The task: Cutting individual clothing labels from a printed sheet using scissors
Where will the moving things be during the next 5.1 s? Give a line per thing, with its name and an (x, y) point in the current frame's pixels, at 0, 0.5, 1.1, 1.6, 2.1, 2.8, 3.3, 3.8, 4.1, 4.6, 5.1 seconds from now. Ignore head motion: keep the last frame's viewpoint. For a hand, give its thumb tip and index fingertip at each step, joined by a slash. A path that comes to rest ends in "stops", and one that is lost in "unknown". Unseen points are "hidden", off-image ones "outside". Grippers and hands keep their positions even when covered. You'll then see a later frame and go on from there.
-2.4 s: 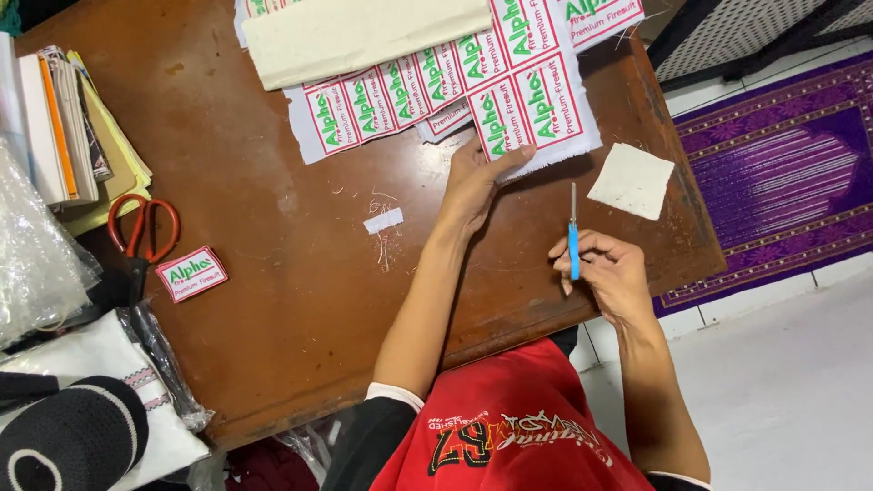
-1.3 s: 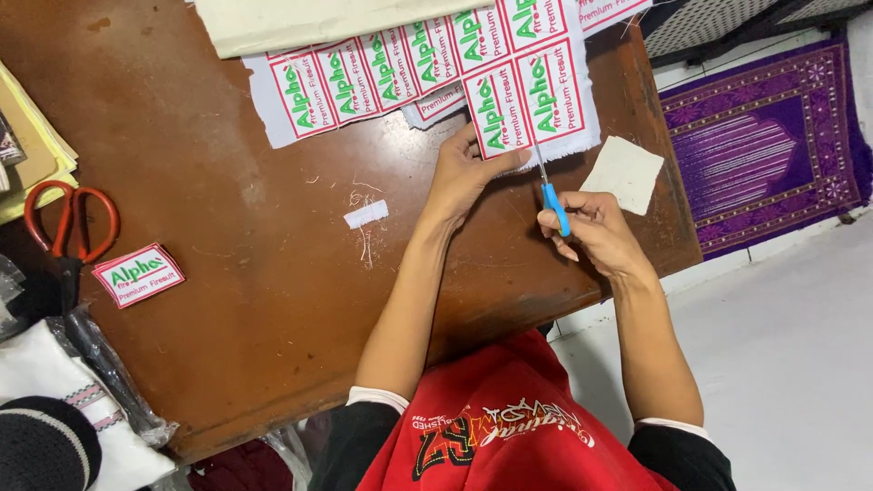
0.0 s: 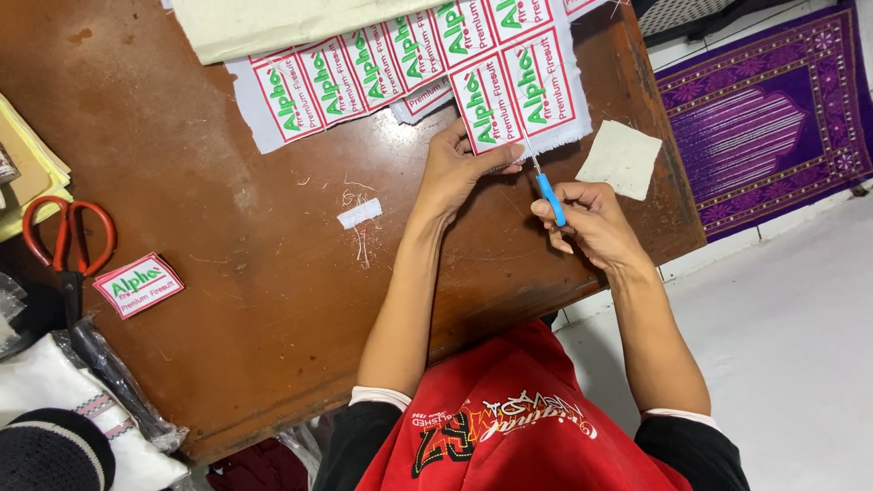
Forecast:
blue-handled scissors: (543, 183) (541, 181) (539, 177) (538, 172) (537, 169) (538, 164) (537, 161) (537, 157) (539, 155) (537, 151) (534, 147)
Alpha label with frayed white edge: (487, 106) (488, 106) (489, 112) (492, 112) (492, 111) (493, 112) (495, 113) (494, 114) (494, 116) (494, 121) (494, 124)
left hand: (524, 150)/(501, 125) (526, 149)/(505, 127) (524, 139)/(506, 124) (526, 142)/(508, 125) (527, 141)/(508, 125) (528, 142)/(510, 126) (528, 144)/(510, 126) (527, 146)/(510, 128) (527, 148)/(511, 130) (527, 151)/(511, 131) (510, 113)/(508, 114)
right hand: (532, 205)/(548, 220) (531, 204)/(547, 219) (528, 198)/(544, 215) (527, 193)/(542, 211) (526, 189)/(543, 206) (524, 184)/(543, 205) (523, 180)/(541, 201) (524, 178)/(545, 200) (524, 176)/(547, 195) (524, 173)/(545, 193) (517, 169)/(539, 189)

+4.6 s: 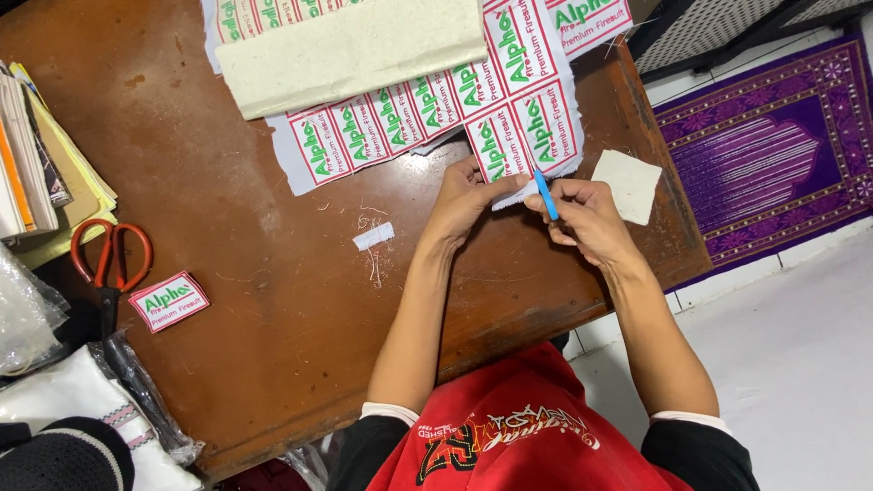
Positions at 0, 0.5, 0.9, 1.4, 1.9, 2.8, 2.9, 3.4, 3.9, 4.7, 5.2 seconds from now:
blue-handled scissors: (539, 177) (535, 174) (536, 171) (534, 167) (532, 164) (531, 157) (531, 157) (532, 163) (559, 205) (536, 158) (534, 154)
left hand: (529, 177)/(514, 159) (511, 143)/(510, 144) (517, 147)/(516, 148) (516, 148)/(515, 149) (517, 147)/(517, 148) (515, 149)/(514, 150) (516, 149)/(515, 150) (516, 149)/(513, 148) (514, 148)/(515, 152) (502, 153)/(516, 148) (500, 154)/(514, 149)
right hand: (527, 197)/(548, 216) (520, 194)/(541, 212) (519, 188)/(539, 209) (515, 183)/(535, 203) (510, 179)/(531, 192) (504, 172)/(527, 185) (505, 172)/(526, 182) (503, 176)/(524, 185) (556, 233)/(580, 240) (526, 175)/(542, 199) (520, 167)/(536, 192)

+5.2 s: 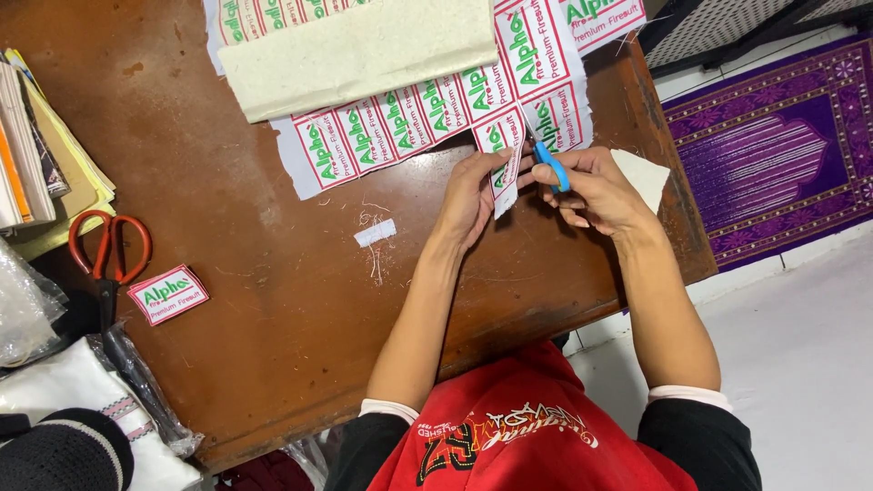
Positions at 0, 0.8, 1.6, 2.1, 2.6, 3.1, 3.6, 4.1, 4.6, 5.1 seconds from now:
blue-handled scissors: (543, 153) (542, 151) (542, 149) (539, 146) (538, 142) (538, 141) (536, 140) (559, 128) (576, 101) (555, 93)
left hand: (507, 151)/(521, 146) (512, 144)/(519, 147) (515, 141)/(521, 142) (515, 141)/(523, 144) (517, 142)/(525, 143) (516, 142)/(524, 143) (513, 144)/(519, 149) (507, 145)/(503, 130) (505, 142)/(496, 119) (502, 141)/(493, 117)
right hand: (528, 166)/(543, 191) (527, 165)/(549, 189) (528, 166)/(549, 187) (525, 163)/(544, 184) (524, 159)/(545, 181) (523, 160)/(547, 183) (526, 160)/(546, 183) (564, 155)/(566, 163) (583, 127)/(641, 99) (572, 111)/(615, 87)

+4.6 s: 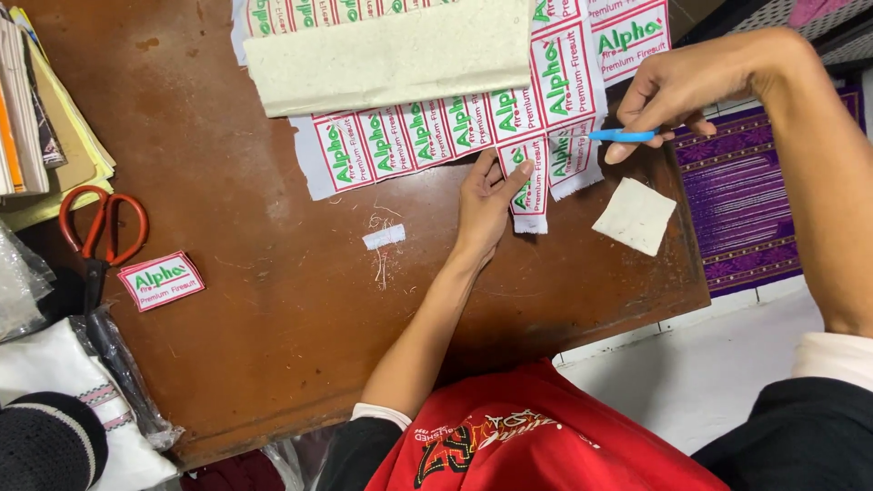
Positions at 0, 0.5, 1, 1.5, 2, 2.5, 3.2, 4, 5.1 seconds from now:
blue-handled scissors: (603, 135) (582, 124) (580, 126) (581, 128) (567, 132) (569, 134) (558, 136) (551, 141) (541, 149)
right hand: (608, 161)/(666, 141) (597, 144)/(642, 126) (599, 149)/(640, 121) (599, 148)/(640, 112) (580, 159)/(626, 129) (590, 159)/(629, 130) (577, 156)/(615, 127) (566, 168)/(612, 139) (562, 163)/(600, 141)

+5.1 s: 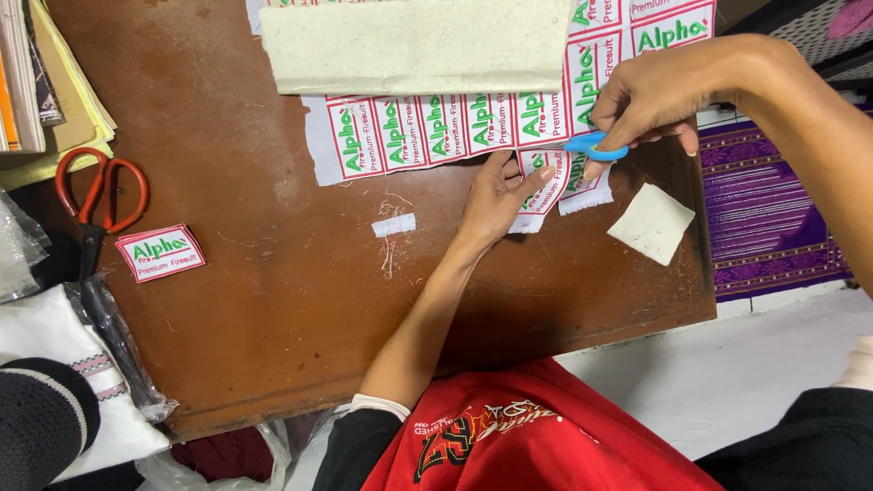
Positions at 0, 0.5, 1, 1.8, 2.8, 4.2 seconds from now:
blue-handled scissors: (576, 145) (572, 147) (568, 149) (597, 168) (464, 220) (454, 208)
Alpha label with frayed white edge: (540, 183) (543, 185) (543, 186) (556, 204) (381, 287) (375, 252)
left hand: (550, 174)/(539, 149) (553, 173)/(539, 152) (555, 175)/(538, 145) (569, 203)/(528, 144) (399, 296)/(388, 270) (257, 275)/(362, 207)
right hand: (596, 162)/(640, 142) (585, 174)/(637, 140) (589, 163)/(634, 147) (612, 196)/(660, 183) (434, 248)/(466, 258) (436, 234)/(463, 238)

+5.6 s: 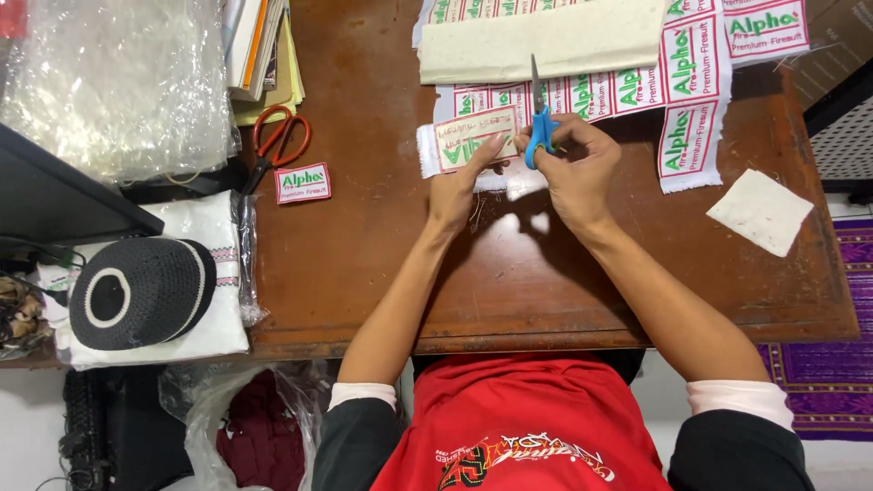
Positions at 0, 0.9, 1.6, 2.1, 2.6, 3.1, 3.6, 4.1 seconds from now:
blue-handled scissors: (540, 115) (532, 161) (524, 172) stops
Alpha label with frayed white edge: (471, 142) (448, 111) (464, 117) stops
left hand: (505, 135)/(506, 139) (491, 102)/(486, 100) (518, 118)/(488, 104) (526, 123)/(496, 104) stops
right hand: (523, 143)/(547, 150) (513, 194)/(526, 200) (508, 204)/(524, 208) (507, 202)/(527, 207) stops

